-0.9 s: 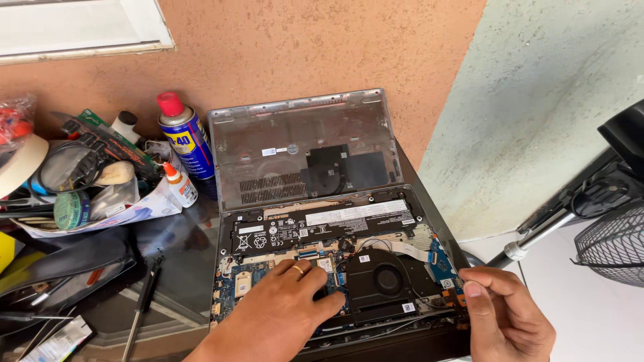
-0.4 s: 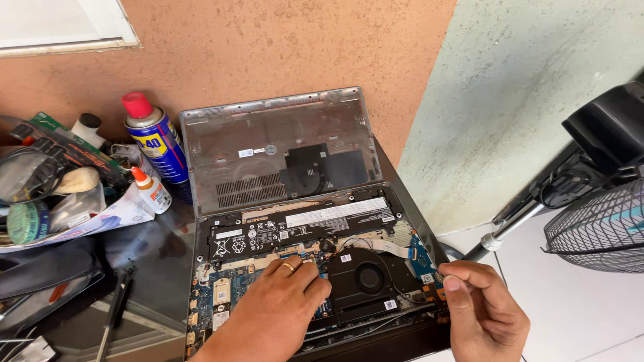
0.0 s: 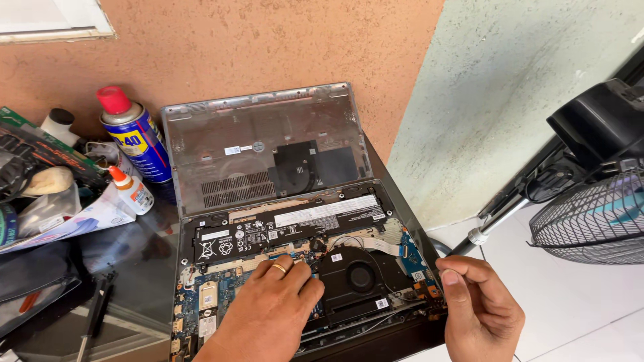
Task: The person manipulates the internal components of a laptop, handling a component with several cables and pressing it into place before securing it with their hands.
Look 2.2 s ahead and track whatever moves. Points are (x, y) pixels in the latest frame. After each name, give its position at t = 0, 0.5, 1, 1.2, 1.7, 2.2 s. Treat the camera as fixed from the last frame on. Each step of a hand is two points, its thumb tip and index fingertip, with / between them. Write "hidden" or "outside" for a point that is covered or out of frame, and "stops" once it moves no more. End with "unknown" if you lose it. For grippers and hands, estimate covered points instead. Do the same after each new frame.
left hand: (297, 303)/(313, 291) (304, 297)/(310, 291) (306, 295)/(304, 291) (307, 300)/(304, 294) stops
right hand: (450, 271)/(444, 267) (461, 264)/(452, 254) (442, 267)/(436, 256) (437, 267)/(432, 256) stops

